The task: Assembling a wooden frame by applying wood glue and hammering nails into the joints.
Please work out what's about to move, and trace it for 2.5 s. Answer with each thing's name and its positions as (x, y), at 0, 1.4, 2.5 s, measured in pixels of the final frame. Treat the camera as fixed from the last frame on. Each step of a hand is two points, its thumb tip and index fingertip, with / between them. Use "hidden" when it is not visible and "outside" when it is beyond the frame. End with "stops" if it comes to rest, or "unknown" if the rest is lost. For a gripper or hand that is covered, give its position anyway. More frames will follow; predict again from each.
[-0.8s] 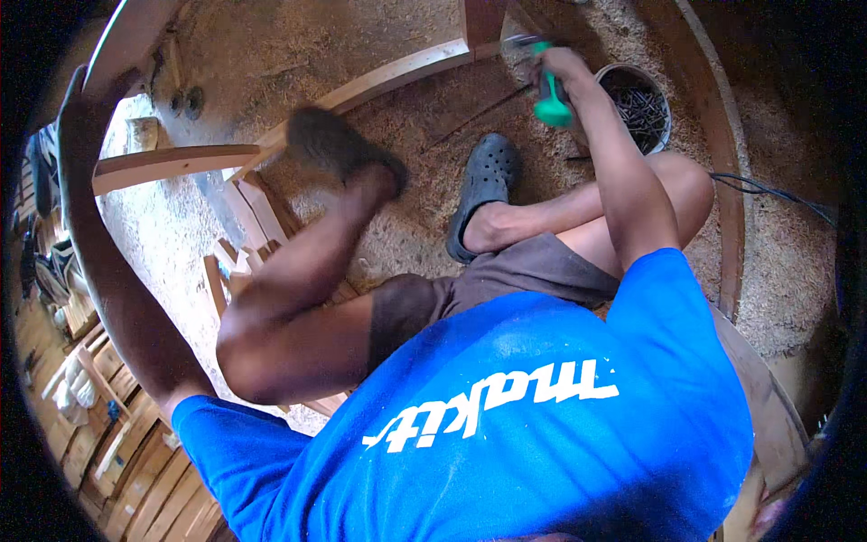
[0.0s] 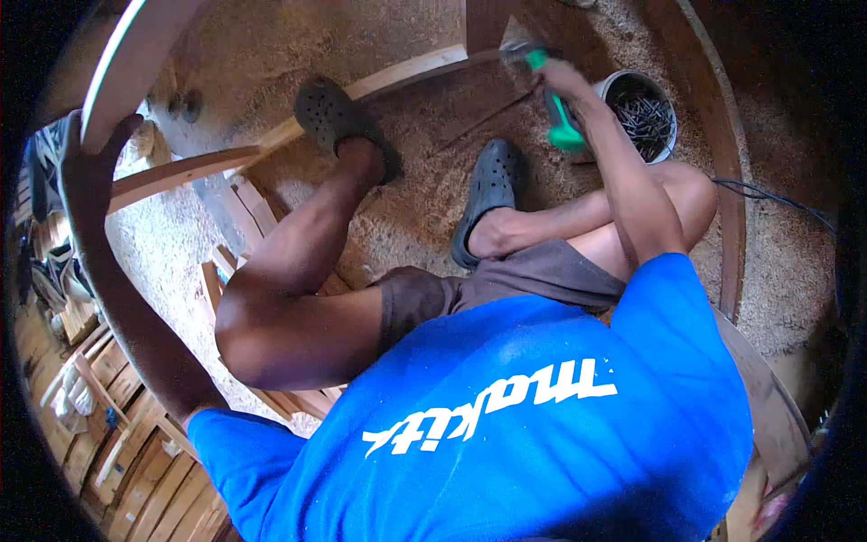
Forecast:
green-handled claw hammer: (553, 95) (500, 134) (504, 114)
metal nail: hidden (614, 77) (59, 182)
right hand: (544, 65)/(543, 67) (642, 102)/(636, 91) (485, 114)/(519, 92)

